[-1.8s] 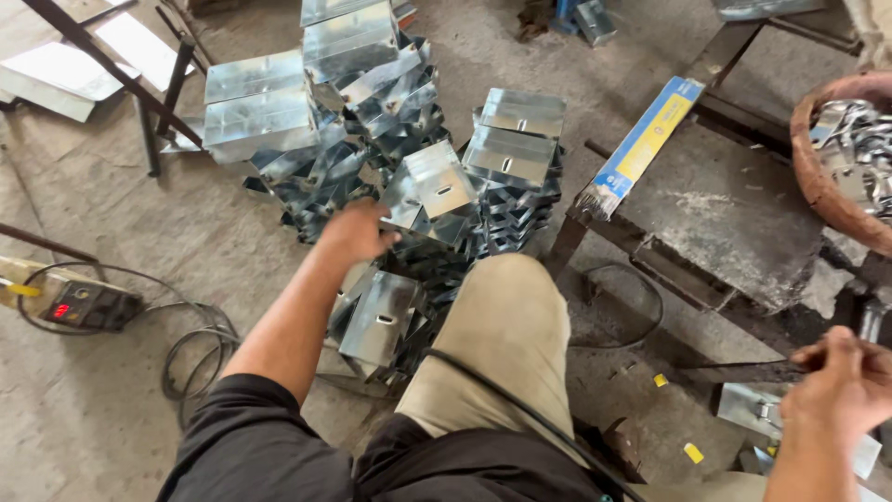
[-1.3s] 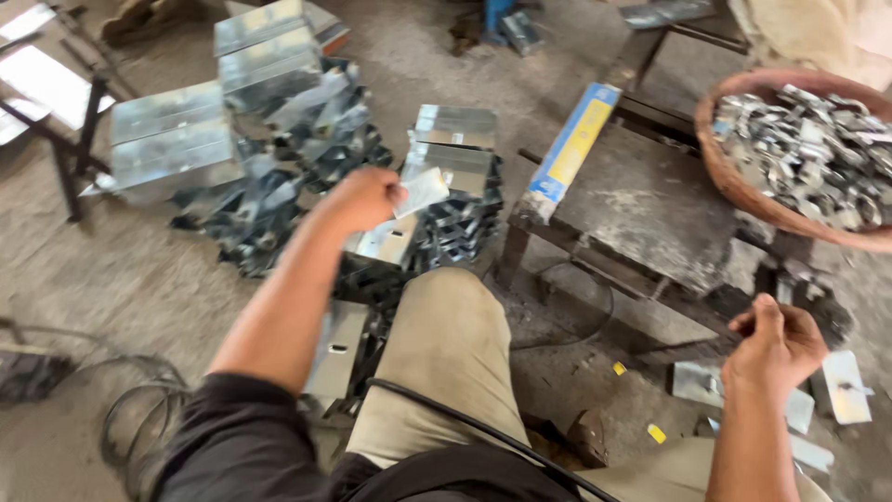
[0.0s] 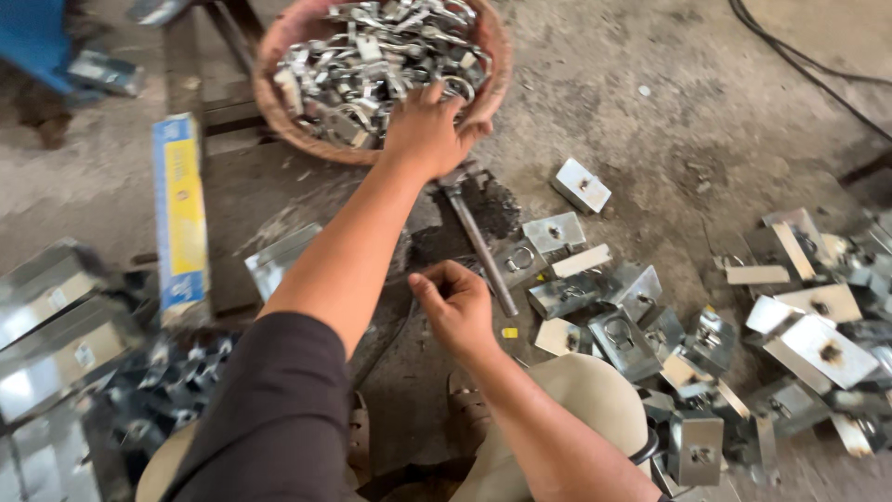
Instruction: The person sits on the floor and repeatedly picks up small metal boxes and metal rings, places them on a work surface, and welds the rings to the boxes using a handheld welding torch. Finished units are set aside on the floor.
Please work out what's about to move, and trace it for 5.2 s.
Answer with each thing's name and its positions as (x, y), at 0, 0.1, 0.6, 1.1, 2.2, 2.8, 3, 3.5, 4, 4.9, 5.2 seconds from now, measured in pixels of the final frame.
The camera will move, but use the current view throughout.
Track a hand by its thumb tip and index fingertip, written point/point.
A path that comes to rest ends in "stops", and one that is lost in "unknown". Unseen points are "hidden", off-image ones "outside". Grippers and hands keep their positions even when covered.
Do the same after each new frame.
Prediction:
slotted sheet-metal box: (283, 259) (283, 259) (283, 259) (283, 259) (328, 301) (341, 282) (339, 282) (293, 312) (280, 251) stops
metal ring with tab: hidden hidden (483, 104) (352, 274) (308, 268) (321, 262) (315, 258) (277, 295) (271, 275) (263, 245) (269, 245)
hammer: (477, 240) (477, 240) (477, 240) (477, 240) (498, 325) (432, 347) (370, 312) (438, 260) (365, 293) (455, 252) (470, 263)
left hand: (485, 130)/(456, 108) (503, 105)/(463, 100) (515, 122)/(475, 115) (322, 244)/(325, 247) (293, 237)/(298, 241) (300, 244)/(286, 224) (295, 243)/(291, 228) (265, 282)/(253, 264) (251, 243)/(236, 238) (264, 248)/(258, 235) (257, 243)/(260, 231)
right hand: (414, 278)/(420, 289) (420, 273)/(425, 286) (441, 259)/(442, 268) (391, 306)/(391, 279) (426, 384)/(441, 338) (408, 397)/(418, 372) (399, 360)/(414, 343) (466, 315)/(485, 303) (401, 336)/(415, 311) (488, 299)/(502, 268) (594, 317)/(608, 290)

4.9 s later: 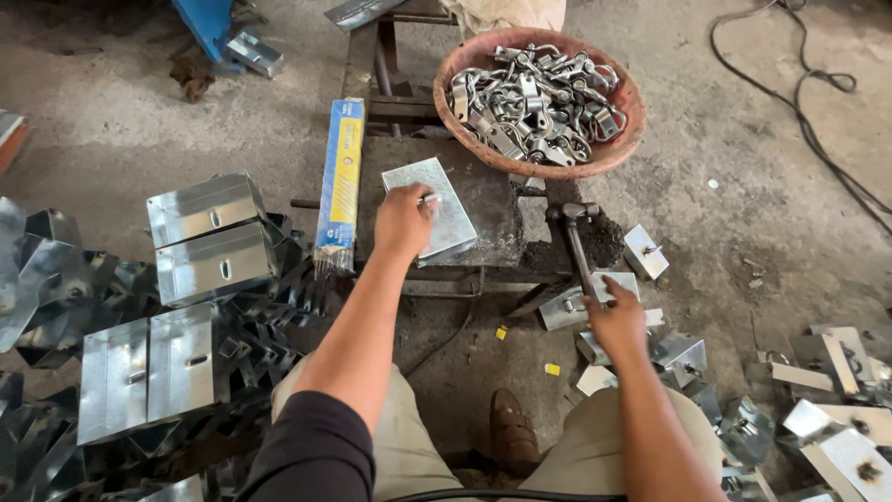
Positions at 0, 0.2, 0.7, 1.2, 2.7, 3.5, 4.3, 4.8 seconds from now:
welding torch with electrode and cable: hidden hidden hidden (814, 333) (524, 287) stops
right hand: (591, 299)/(608, 276) (686, 334)/(697, 316) (768, 433)/(785, 435) (840, 319)/(822, 316) (488, 310)/(522, 297) (488, 307)/(523, 290) stops

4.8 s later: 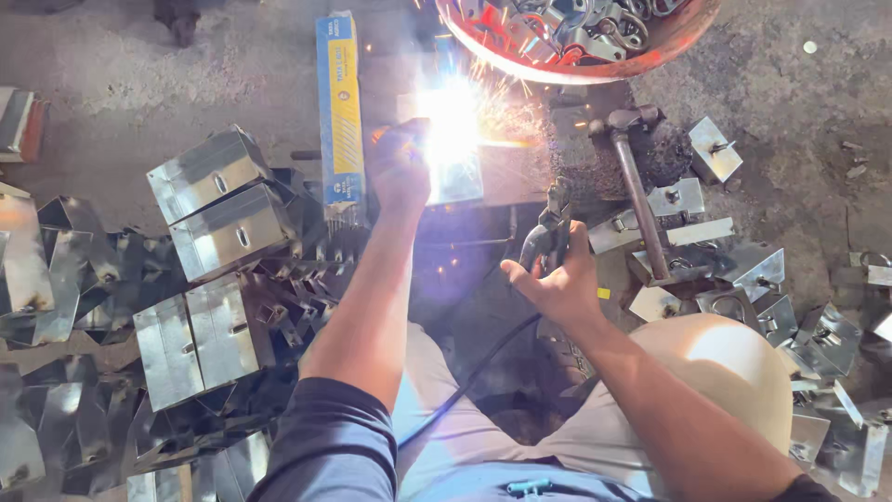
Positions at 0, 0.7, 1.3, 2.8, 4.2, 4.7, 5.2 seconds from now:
slotted sheet-metal box: (446, 151) (432, 141) (418, 138) (490, 168) (496, 158) (500, 160) (513, 171)
metal ring with tab: hidden (433, 130) (441, 121) (494, 158) hidden (509, 154) (519, 158)
welding torch with electrode and cable: (548, 234) (619, 210) (643, 230) (621, 234) (624, 234) (637, 234) (534, 312)
left hand: (420, 140)/(424, 125) (430, 156)/(381, 132) (364, 183)/(392, 158) (436, 225)/(424, 133) (442, 217)/(430, 123) (451, 213)/(433, 117) (578, 344)/(579, 321)
right hand: (508, 262)/(550, 239) (579, 216)/(615, 190) (632, 218)/(657, 193) (599, 241)/(628, 211) (602, 235)/(615, 222) (631, 225)/(644, 206) (540, 327)/(547, 295)

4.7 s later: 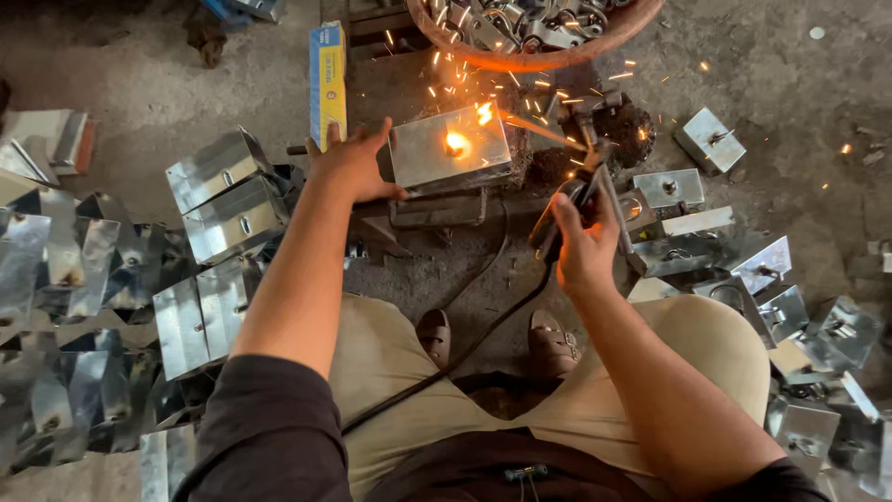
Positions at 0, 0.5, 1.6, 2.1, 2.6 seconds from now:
welding torch with electrode and cable: (566, 209) (450, 269) (434, 252) (429, 246) (463, 231)
left hand: (407, 198)/(389, 113) (531, 323)/(536, 303) (556, 320)/(562, 302) (555, 322)/(561, 305) (553, 332)/(559, 314)
right hand: (558, 200)/(571, 183) (458, 285)/(457, 252) (440, 268)/(431, 233) (439, 264)/(430, 230) (468, 231)/(467, 202)

